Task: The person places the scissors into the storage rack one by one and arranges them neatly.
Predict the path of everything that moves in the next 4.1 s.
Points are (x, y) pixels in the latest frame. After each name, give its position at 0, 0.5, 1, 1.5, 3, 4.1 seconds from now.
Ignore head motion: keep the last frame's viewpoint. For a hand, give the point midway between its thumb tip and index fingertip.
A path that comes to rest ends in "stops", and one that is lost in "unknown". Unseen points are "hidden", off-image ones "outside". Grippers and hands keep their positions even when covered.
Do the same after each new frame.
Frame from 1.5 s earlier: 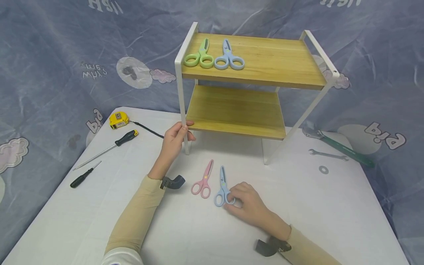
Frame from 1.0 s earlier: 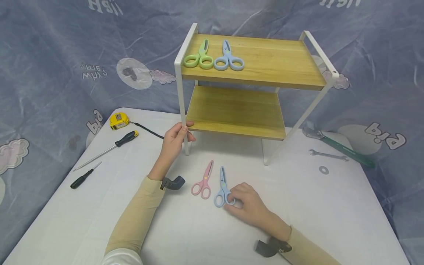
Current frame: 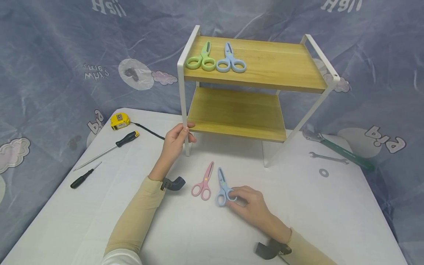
light blue scissors: (224, 188) (224, 187) (232, 180) (247, 166) (293, 81) (267, 61)
right hand: (232, 200) (234, 199) (243, 192) (260, 180) (317, 94) (275, 68)

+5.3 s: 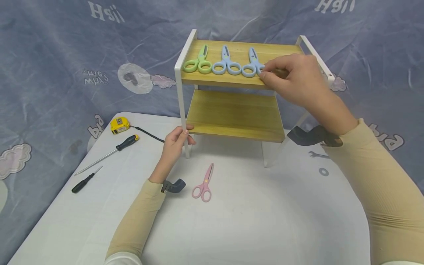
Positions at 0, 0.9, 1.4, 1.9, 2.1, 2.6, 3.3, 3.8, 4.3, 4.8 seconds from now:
right hand: (268, 73) (271, 71) (282, 88) (251, 150) (242, 167) (228, 185) (215, 202) (211, 210) (211, 207) (219, 208)

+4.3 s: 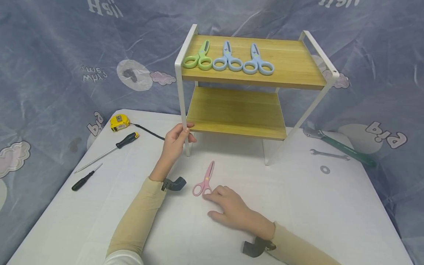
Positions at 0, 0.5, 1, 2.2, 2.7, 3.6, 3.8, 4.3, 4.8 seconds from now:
pink scissors: (205, 182) (207, 191) (215, 192) (218, 190) (218, 190) (220, 187) (224, 184) (247, 159) (275, 129)
right hand: (212, 205) (219, 207) (226, 209) (227, 205) (226, 205) (231, 194) (236, 192) (264, 172) (301, 147)

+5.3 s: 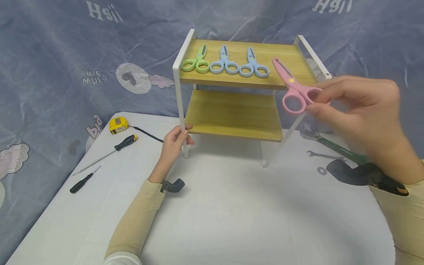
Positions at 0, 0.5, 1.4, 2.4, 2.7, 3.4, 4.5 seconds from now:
pink scissors: (296, 88) (303, 60) (285, 67) stops
right hand: (318, 106) (315, 73) (297, 76) (295, 76) (295, 75) (295, 76) (310, 83)

